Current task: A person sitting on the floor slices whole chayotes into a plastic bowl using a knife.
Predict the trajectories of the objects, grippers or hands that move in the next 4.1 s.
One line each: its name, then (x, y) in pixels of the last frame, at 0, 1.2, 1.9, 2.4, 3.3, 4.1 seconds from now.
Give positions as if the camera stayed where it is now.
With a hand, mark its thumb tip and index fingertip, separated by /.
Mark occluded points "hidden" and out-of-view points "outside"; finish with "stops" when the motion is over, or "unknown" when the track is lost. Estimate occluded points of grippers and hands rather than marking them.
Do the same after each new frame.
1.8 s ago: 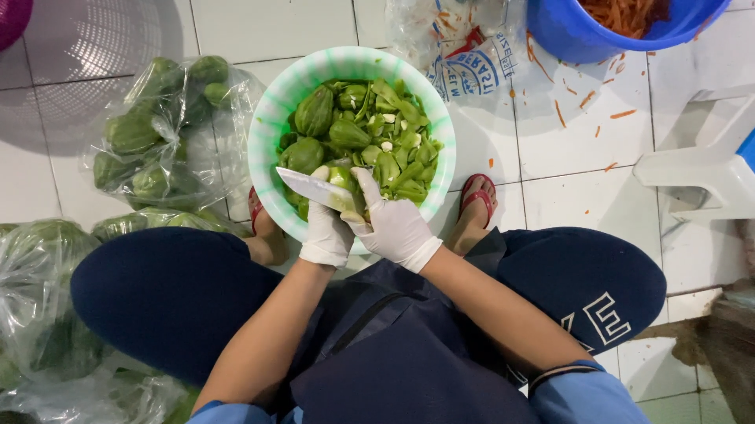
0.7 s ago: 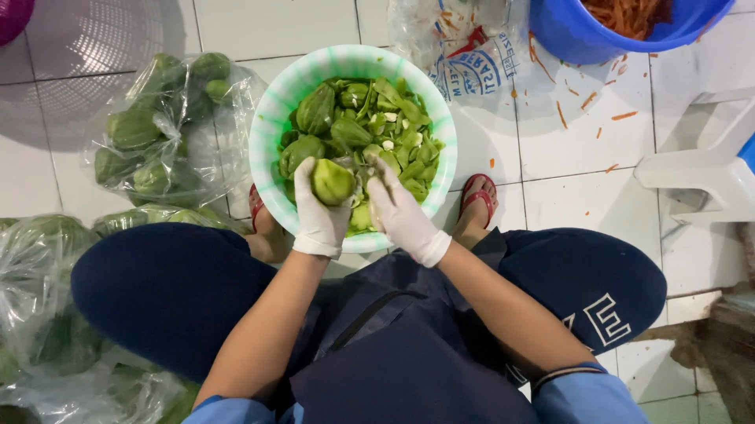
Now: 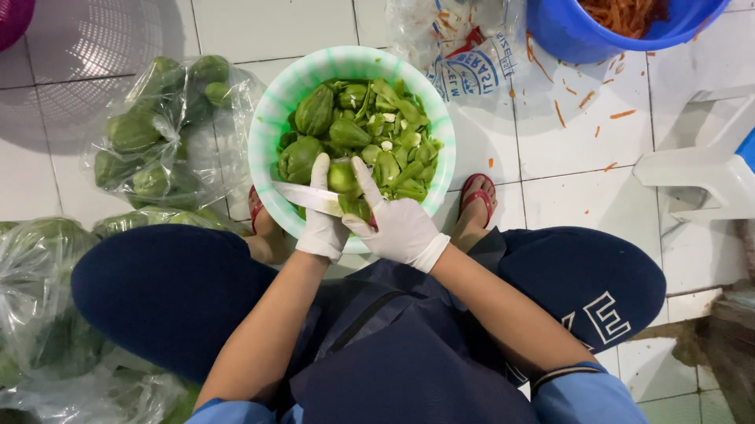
pink-handled knife: (337, 205) (341, 201) (340, 202) (339, 202) (343, 179) (368, 187)
peeled chayote piece: (342, 179) (335, 187) (331, 183) (331, 183) (340, 197) (332, 174)
left hand: (326, 150)/(349, 149) (310, 165)/(321, 180) (315, 156)/(325, 161) (320, 154)/(327, 164) (329, 170)/(340, 181) (304, 142)/(302, 151)
right hand: (345, 219)/(355, 159) (348, 217)/(347, 172) (350, 216)/(351, 167) (346, 219)/(349, 168) (353, 199)/(354, 181) (376, 181)/(370, 167)

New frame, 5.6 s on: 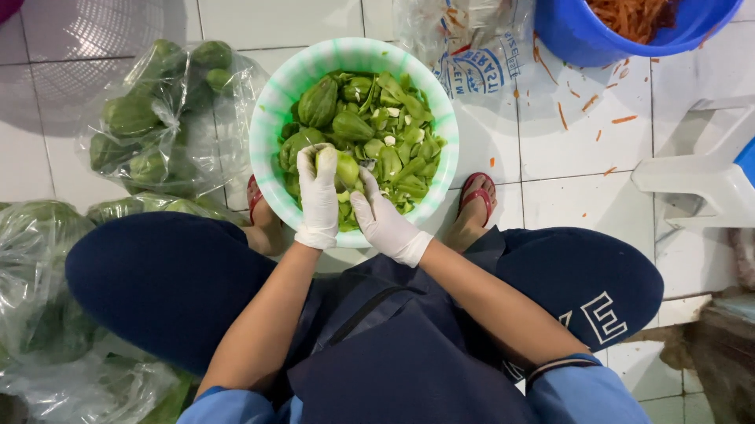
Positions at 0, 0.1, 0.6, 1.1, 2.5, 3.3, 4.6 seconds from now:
pink-handled knife: (356, 188) (357, 189) (343, 191) hidden (350, 178) (347, 182) (338, 197)
peeled chayote piece: (342, 170) (342, 170) (343, 174) (342, 170) (335, 166) (298, 166) (323, 169)
left hand: (329, 147)/(325, 146) (325, 150)/(326, 145) (321, 153)/(336, 149) (330, 147)/(323, 143) (359, 166)/(331, 150) (266, 138)/(297, 141) (288, 141)/(336, 136)
right hand: (350, 191)/(354, 162) (349, 192)/(356, 162) (341, 193)/(349, 160) (348, 191)/(365, 150) (363, 183)/(361, 160) (369, 196)/(361, 163) (345, 204)/(350, 159)

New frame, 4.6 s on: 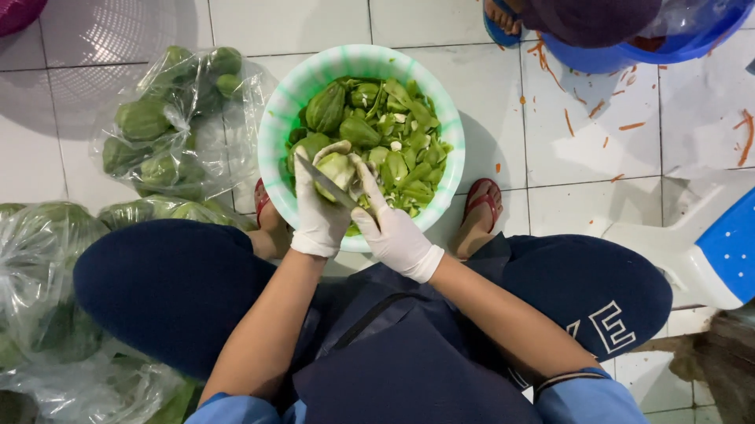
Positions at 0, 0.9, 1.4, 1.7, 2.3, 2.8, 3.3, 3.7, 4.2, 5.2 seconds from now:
pink-handled knife: (348, 203) (348, 194) (372, 177) (378, 179) (415, 200) (359, 170) (317, 147) (299, 160) (331, 184) (400, 152)
peeled chayote piece: (334, 174) (337, 188) (335, 172) (323, 164) (379, 206) (343, 187) (312, 169) (294, 183) (316, 199) hidden
white and blue plastic stool: (703, 247) (703, 247) (703, 247) (703, 247) (703, 247) (699, 213) (668, 246) (640, 288) (622, 259) (622, 259)
left hand: (301, 147)/(348, 142) (323, 152)/(347, 160) (315, 148)/(339, 154) (304, 146)/(333, 144) (390, 179)/(384, 188) unknown
right hand: (355, 210)/(360, 165) (358, 208)/(347, 173) (374, 192)/(368, 170) (388, 184)/(381, 165) (466, 197)/(483, 140) (728, 156)/outside (711, 179)/(708, 188) (644, 228)/(647, 217) (445, 207)/(446, 158) (403, 170)/(401, 152)

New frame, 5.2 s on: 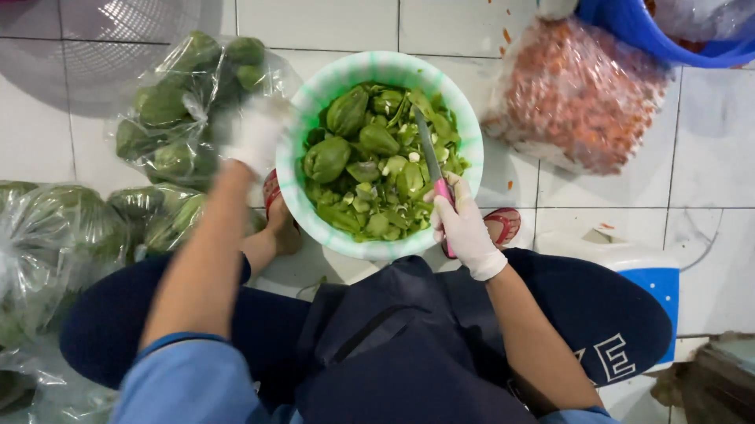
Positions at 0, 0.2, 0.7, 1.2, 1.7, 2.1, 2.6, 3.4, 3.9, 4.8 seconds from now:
pink-handled knife: (438, 179) (447, 185) (458, 197) (432, 213) (420, 211) (426, 193) (445, 203) (418, 185) (415, 205) (378, 212)
partly peeled chayote half: (362, 172) (362, 172) (362, 172) (363, 177) (372, 189) (396, 209) (396, 196) (387, 192) (383, 187) (378, 191)
left hand: (297, 120)/(282, 111) (370, 192)/(364, 180) (354, 210)/(355, 192) (379, 199)/(352, 182) (388, 211)/(369, 181) (394, 197)/(390, 171) (383, 186)/(392, 176) (373, 175)/(398, 171) (366, 172)/(383, 163) (339, 188)/(377, 160)
right hand: (440, 197)/(438, 178) (442, 203)/(450, 188) (444, 202)/(457, 192) (416, 214)/(423, 201) (396, 213)/(405, 202) (414, 210)/(411, 199) (420, 206)/(435, 169) (397, 193)/(405, 184) (416, 213)/(414, 172) (392, 226)/(394, 180)

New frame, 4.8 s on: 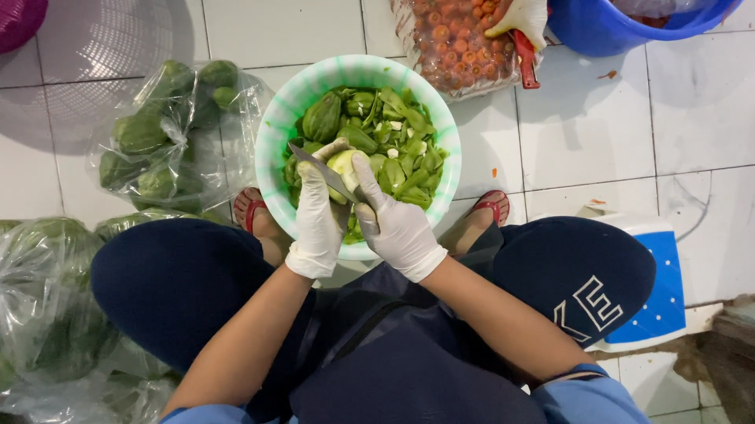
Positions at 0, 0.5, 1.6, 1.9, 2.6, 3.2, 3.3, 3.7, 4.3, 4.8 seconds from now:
pink-handled knife: (348, 193) (352, 190) (376, 197) (360, 217) (346, 207) (342, 205) (339, 204) (362, 179) (379, 193) (392, 173)
partly peeled chayote half: (346, 173) (344, 193) (353, 177) (351, 189) (341, 179) (338, 187) (337, 188) (334, 185) (356, 187) (358, 188)
left hand: (301, 167)/(341, 142) (372, 190)/(345, 146) (336, 160)/(355, 142) (339, 157)/(352, 151) (320, 160)/(340, 155) (327, 165)/(345, 151) (328, 168)/(342, 154) (323, 169)/(331, 155) (355, 179)/(357, 175) (346, 179)/(357, 165)
right hand: (364, 206)/(359, 159) (375, 205)/(360, 168) (392, 202)/(391, 155) (375, 231)/(367, 179) (357, 216)/(356, 165) (357, 213)/(350, 170) (354, 213)/(347, 174) (377, 197)/(371, 163) (365, 203)/(372, 193) (369, 190)/(404, 140)

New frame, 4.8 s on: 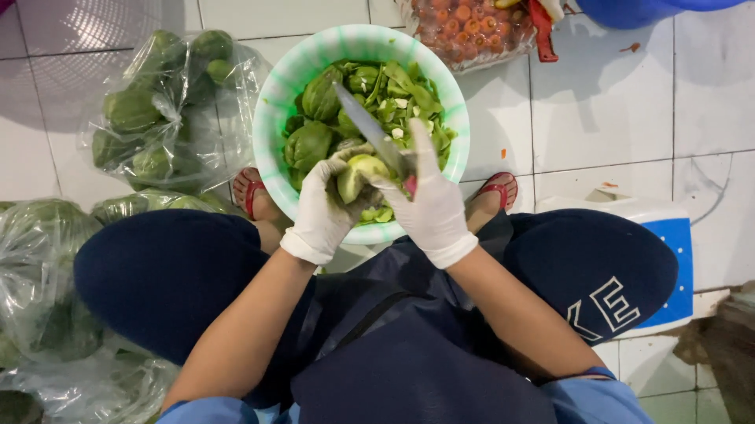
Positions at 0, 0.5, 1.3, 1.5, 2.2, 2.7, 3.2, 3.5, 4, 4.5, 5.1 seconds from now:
pink-handled knife: (396, 161) (345, 205) (341, 197) (339, 195) (373, 167) (379, 172) (379, 168) (365, 206) (353, 221) (345, 216) (393, 168)
partly peeled chayote half: (360, 175) (345, 167) (343, 169) (342, 170) (354, 168) (352, 165) (310, 143) (323, 177) (331, 183) (336, 192) (324, 179)
left hand: (347, 165)/(359, 150) (314, 143)/(350, 139) (327, 150)/(356, 139) (323, 149)/(350, 138) (373, 180)/(351, 140) (362, 171)/(351, 143) (298, 122)/(318, 112) (314, 137)/(328, 155) (332, 150)/(356, 149) (341, 154)/(361, 153) (304, 135)/(337, 136)
right hand: (371, 180)/(410, 125) (357, 213)/(349, 168) (355, 204)/(343, 181) (353, 205)/(342, 180) (392, 171)/(376, 160) (392, 174)/(377, 162) (398, 180)/(387, 144) (374, 211)/(357, 171) (365, 228)/(347, 193) (356, 222)/(342, 188) (394, 192)/(397, 169)

